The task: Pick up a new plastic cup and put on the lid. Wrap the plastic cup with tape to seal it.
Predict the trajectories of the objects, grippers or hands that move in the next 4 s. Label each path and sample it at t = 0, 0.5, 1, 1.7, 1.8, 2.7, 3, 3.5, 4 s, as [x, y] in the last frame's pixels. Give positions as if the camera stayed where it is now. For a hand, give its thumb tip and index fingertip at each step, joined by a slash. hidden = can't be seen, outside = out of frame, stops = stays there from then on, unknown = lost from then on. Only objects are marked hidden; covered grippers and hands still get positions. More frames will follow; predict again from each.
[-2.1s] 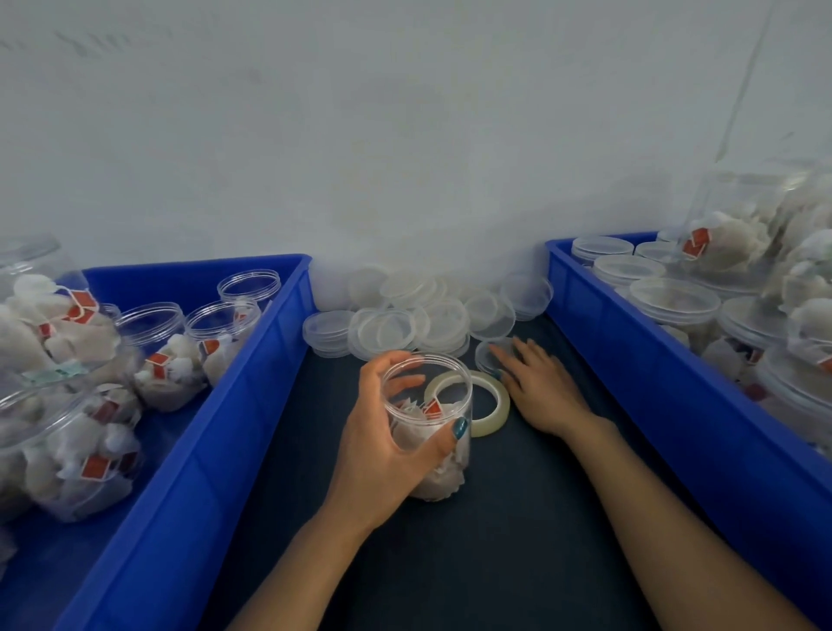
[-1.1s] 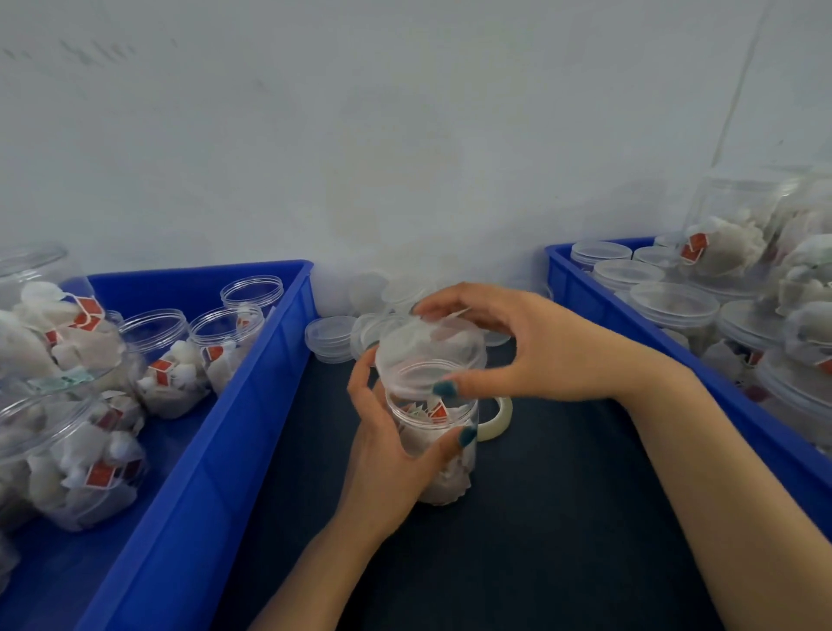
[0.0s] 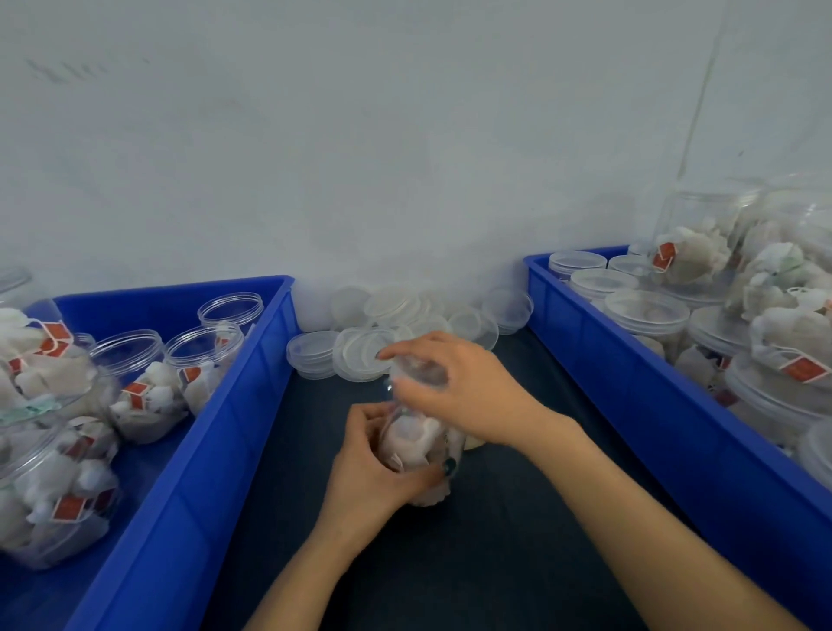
clear plastic cup of tea bags: [420, 440] [419, 430] [401, 414] [386, 413] [381, 414] [392, 421] [392, 439] stops
translucent round plastic lid: [422, 371] [440, 353] [430, 353] [381, 351] [377, 357] [391, 375] stops
roll of clear tape: [465, 433] [465, 433] [465, 433] [465, 433] [465, 433] [435, 338] [416, 365] [408, 366] [398, 358]
left hand: [450, 473]/[403, 410] [394, 407]/[429, 408] [430, 429]/[389, 382] [426, 434]/[366, 376] [416, 433]/[353, 381] [398, 407]/[379, 366] [382, 402]/[383, 402] [369, 407]/[369, 415] [349, 397]/[359, 411]
right hand: [389, 382]/[376, 355] [409, 351]/[384, 336] [420, 319]/[399, 300] [426, 339]/[412, 310] [439, 369]/[433, 351] [451, 353]/[447, 353] [411, 405]/[420, 401] [395, 403]/[404, 393] [387, 395]/[401, 377]

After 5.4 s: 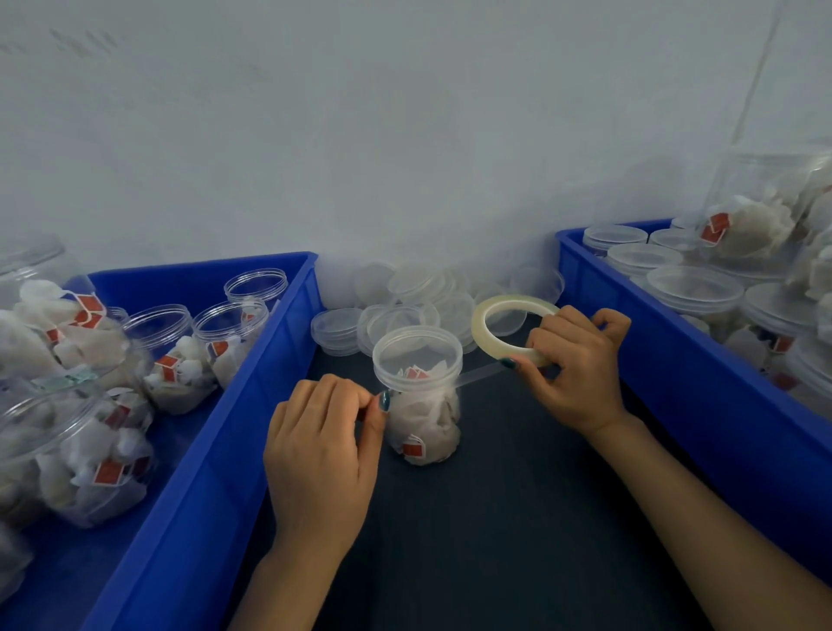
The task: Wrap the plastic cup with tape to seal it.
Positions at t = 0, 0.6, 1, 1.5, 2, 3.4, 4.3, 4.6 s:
clear plastic cup of tea bags: [420, 403] [420, 403] [416, 401] [418, 400] [419, 409] [429, 434] [413, 445] [409, 441]
translucent round plastic lid: [417, 355] [417, 355] [414, 350] [416, 352] [416, 353] [443, 364] [426, 379] [429, 371]
roll of clear tape: [519, 329] [510, 331] [507, 332] [506, 332] [504, 341] [488, 355] [482, 372] [480, 360]
left hand: [371, 396]/[364, 412] [407, 398]/[369, 373] [424, 388]/[394, 338] [392, 364]/[398, 339] [369, 352]/[387, 334] [483, 376]/[470, 331] [460, 416]/[479, 368] [456, 408]/[477, 336]
right hand: [509, 339]/[537, 360] [497, 340]/[527, 354] [496, 344]/[523, 355] [496, 344]/[522, 356] [497, 343]/[521, 359] [475, 355]/[511, 370] [457, 397]/[463, 378] [461, 381]/[463, 361]

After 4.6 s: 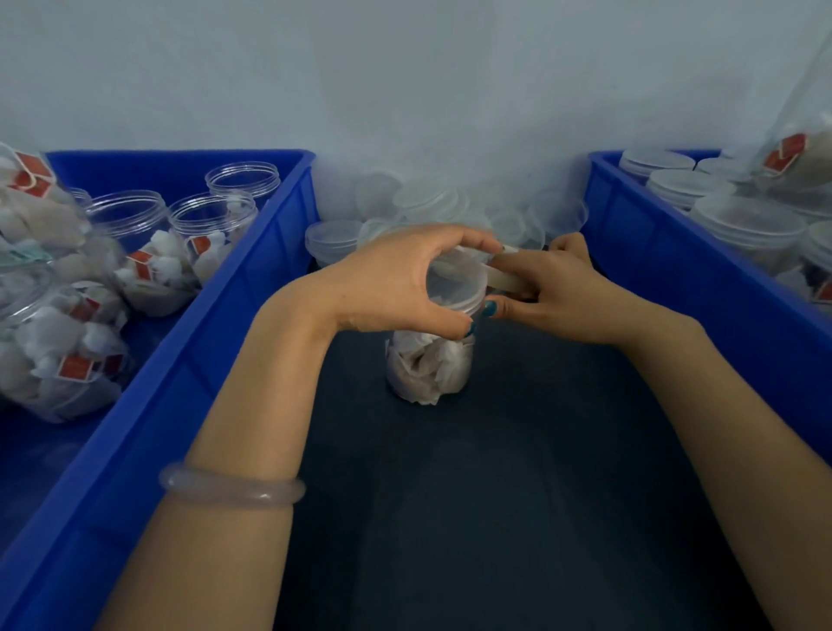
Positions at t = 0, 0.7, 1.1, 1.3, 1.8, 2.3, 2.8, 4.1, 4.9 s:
roll of clear tape: [507, 272] [500, 269] [497, 265] [489, 259] [492, 282] [492, 275] [506, 258] [504, 248] [509, 249]
left hand: [470, 326]/[501, 250] [467, 325]/[452, 246] [458, 327]/[474, 244] [438, 335]/[479, 254] [489, 334]/[481, 280] [454, 327]/[471, 261] [509, 309]/[459, 251] [508, 290]/[423, 255] [465, 324]/[474, 233]
right hand: [480, 297]/[477, 281] [482, 294]/[476, 293] [472, 289]/[515, 294] [461, 298]/[511, 293] [454, 296]/[490, 306] [467, 289]/[487, 301] [486, 266]/[515, 280] [485, 268]/[527, 286] [483, 281]/[516, 288]

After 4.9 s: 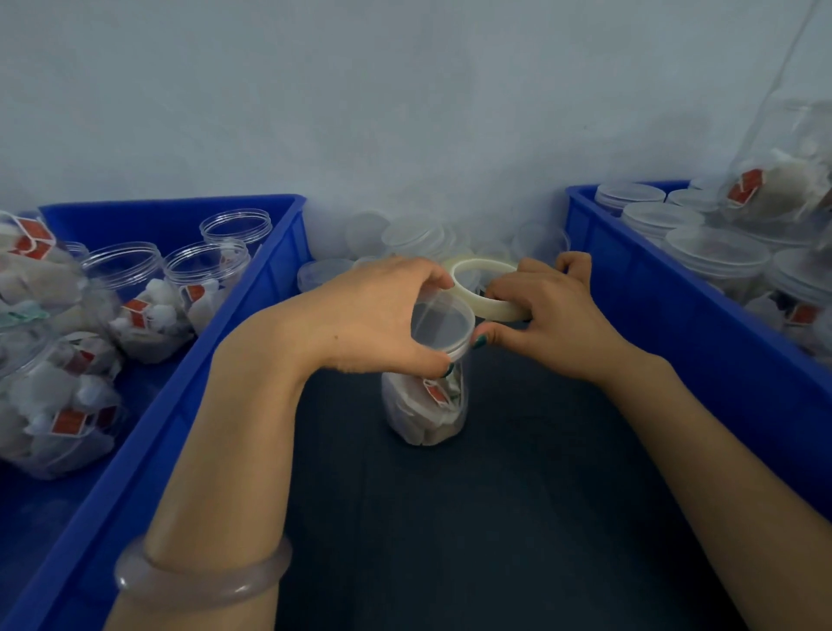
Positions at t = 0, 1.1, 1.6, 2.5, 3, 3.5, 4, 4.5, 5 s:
clear plastic cup of tea bags: [426, 384] [426, 393] [418, 388] [425, 388] [437, 385] [442, 384] [441, 385] [455, 404] [455, 400]
translucent round plastic lid: [437, 323] [446, 320] [438, 321] [451, 313] [460, 308] [463, 304] [463, 302] [482, 323] [479, 317]
roll of clear tape: [491, 289] [492, 287] [484, 291] [494, 300] [489, 289] [505, 264] [508, 261] [537, 265] [537, 326]
left hand: [451, 365]/[457, 275] [494, 351]/[449, 278] [471, 360]/[449, 273] [513, 340]/[473, 300] [497, 317]/[460, 283] [491, 303]/[454, 281] [487, 304]/[455, 281] [508, 322]/[471, 291] [513, 319]/[481, 295]
right hand: [467, 322]/[501, 324] [480, 298]/[500, 311] [471, 307]/[495, 317] [470, 320]/[490, 331] [490, 290]/[478, 307] [500, 296]/[494, 317] [489, 291]/[492, 303] [520, 270]/[517, 285] [517, 335]/[510, 359]

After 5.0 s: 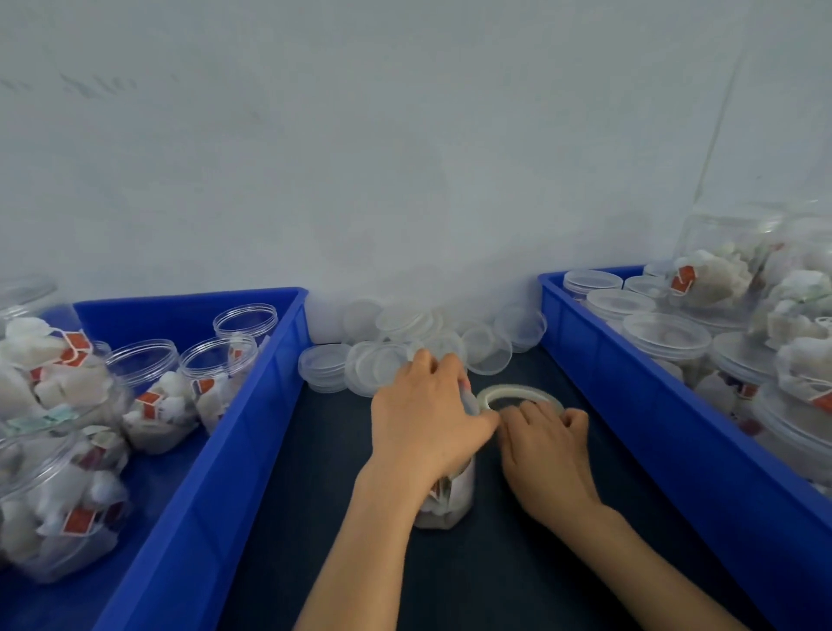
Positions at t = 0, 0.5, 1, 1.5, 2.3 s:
clear plastic cup of tea bags: [446, 484] [448, 470] [434, 456] [434, 453] hidden
translucent round plastic lid: [464, 403] [461, 415] [432, 412] [433, 412] hidden
roll of clear tape: [519, 407] [518, 427] stops
left hand: [493, 405]/[465, 383] [457, 364]/[456, 360] [386, 409]/[424, 406] [383, 406]/[431, 404] unknown
right hand: [501, 416]/[497, 438] [503, 414]/[477, 387] [411, 494]/[456, 382] [406, 505]/[465, 382] unknown

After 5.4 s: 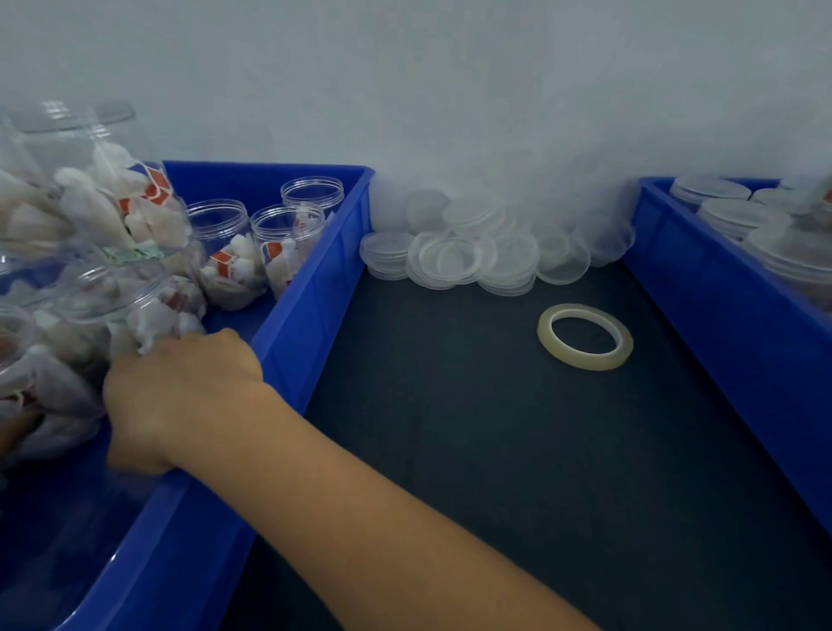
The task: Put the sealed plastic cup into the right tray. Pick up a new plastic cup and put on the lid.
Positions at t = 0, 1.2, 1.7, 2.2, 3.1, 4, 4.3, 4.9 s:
translucent round plastic lid: hidden hidden hidden hidden [527, 258] [518, 284] [510, 290] [506, 296]

